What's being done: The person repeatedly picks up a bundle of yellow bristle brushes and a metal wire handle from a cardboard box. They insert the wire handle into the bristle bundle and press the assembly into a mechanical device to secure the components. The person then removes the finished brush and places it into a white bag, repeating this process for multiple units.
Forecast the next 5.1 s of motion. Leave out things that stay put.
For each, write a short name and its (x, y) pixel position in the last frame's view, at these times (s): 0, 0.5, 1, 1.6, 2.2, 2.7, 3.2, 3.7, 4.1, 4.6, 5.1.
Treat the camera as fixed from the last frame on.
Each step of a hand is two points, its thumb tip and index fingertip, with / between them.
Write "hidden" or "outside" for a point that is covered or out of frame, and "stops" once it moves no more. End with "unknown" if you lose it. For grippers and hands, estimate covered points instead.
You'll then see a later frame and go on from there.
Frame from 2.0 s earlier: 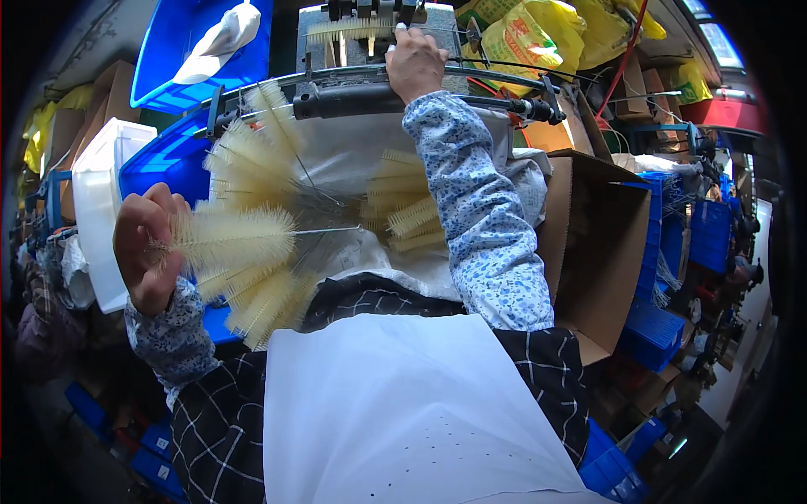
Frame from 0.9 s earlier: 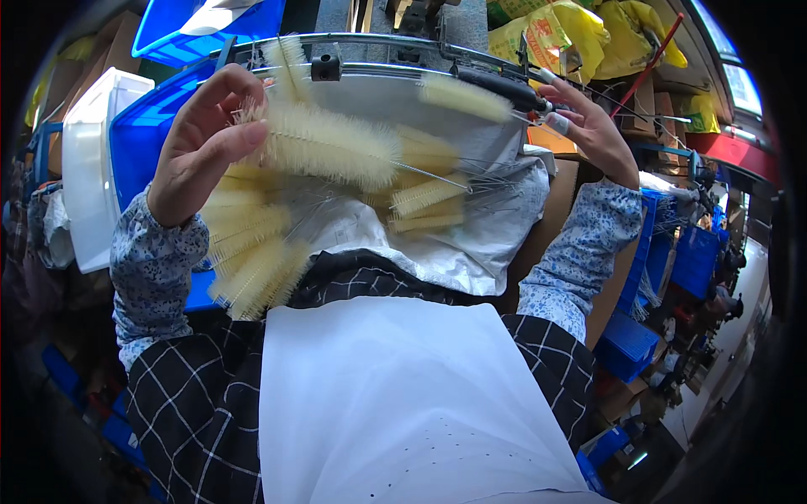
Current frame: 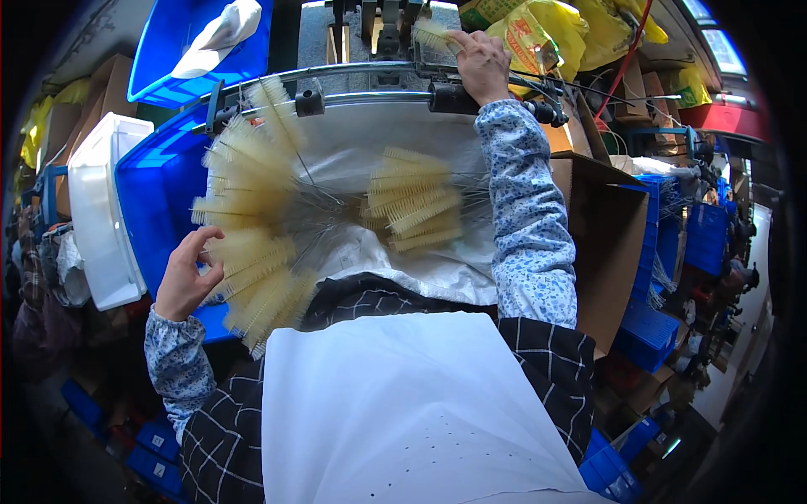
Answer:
yellow bristle brush with wire handle: (438, 37) (437, 29) (430, 27) (353, 26) (393, 26) (443, 30) stops
yellow bristle brush with wire handle: (240, 246) (234, 234) (217, 219) (198, 232) (215, 230) (238, 237) stops
sliding carriage with black grip: (464, 100) (464, 100) (449, 101) (358, 95) (414, 95) (463, 101) stops
left hand: (216, 262)/(217, 238) (200, 241)/(198, 230) (175, 231)/(169, 221) (148, 257)/(133, 255) (166, 257)/(157, 248) (212, 251)/(206, 216) (220, 251)/(214, 219) stops
right hand: (461, 49)/(449, 34) (466, 39)/(461, 18) (471, 52)/(480, 34) (400, 46)/(408, 28) (440, 46)/(448, 31) (485, 54)/(491, 39) (511, 48)/(508, 33) (509, 44)/(504, 39) (507, 41)/(503, 36) (486, 38)/(480, 34) (482, 55)/(509, 34)

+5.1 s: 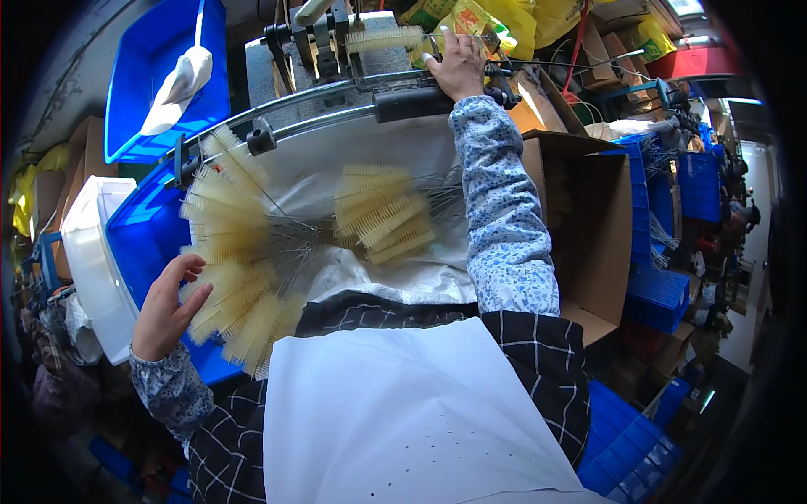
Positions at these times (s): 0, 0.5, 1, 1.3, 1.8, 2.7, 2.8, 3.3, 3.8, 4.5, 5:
yellow bristle brush with wire handle: (385, 39) (384, 38) (385, 38) (385, 39) (384, 40) (386, 38) (386, 39) (385, 38) (384, 39) (383, 38) (337, 45)
sliding carriage with black grip: (417, 103) (418, 103) (418, 103) (418, 103) (418, 103) (418, 103) (418, 103) (418, 103) (418, 103) (414, 103) (364, 110)
right hand: (424, 55)/(446, 27) (428, 44)/(431, 28) (425, 42)/(430, 23) (424, 38)/(430, 25) (428, 31)/(425, 24) (430, 35)/(425, 16) (429, 31)/(422, 18) (430, 28)/(431, 18) (448, 25)/(458, 18) (426, 55)/(434, 34) (381, 60)/(386, 42)

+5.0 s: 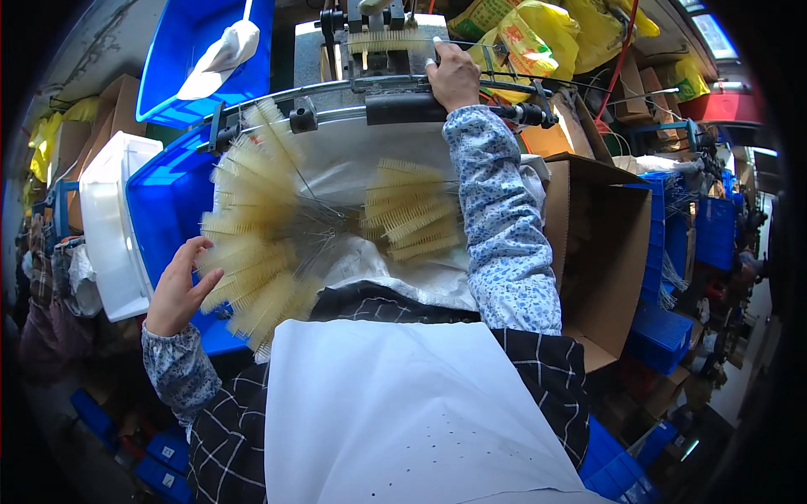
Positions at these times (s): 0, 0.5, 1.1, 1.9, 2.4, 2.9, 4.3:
yellow bristle brush with wire handle: (388, 42) (344, 45) (444, 41) (430, 136) (416, 223) stops
yellow bristle brush with wire handle: (235, 255) (239, 247) (191, 245) (337, 206) (426, 50) (423, 43) (346, 44)
yellow bristle brush with wire handle: hidden hidden hidden hidden (265, 265) (276, 261) (224, 256)
sliding carriage with black grip: (409, 108) (347, 112) (453, 108) (453, 108) (453, 108) (453, 108) (350, 111)
left hand: (217, 272)/(207, 241) (214, 268)/(213, 250) (144, 282)/(130, 267) (301, 221)/(301, 184) (253, 289)/(250, 258) (256, 280)/(261, 255) (165, 280)/(156, 261)
right hand: (431, 62)/(437, 46) (394, 61)/(396, 48) (487, 56)/(488, 45) (357, 208)/(351, 172) (450, 59)/(437, 45) (438, 51)/(429, 36) (390, 59)/(396, 46)

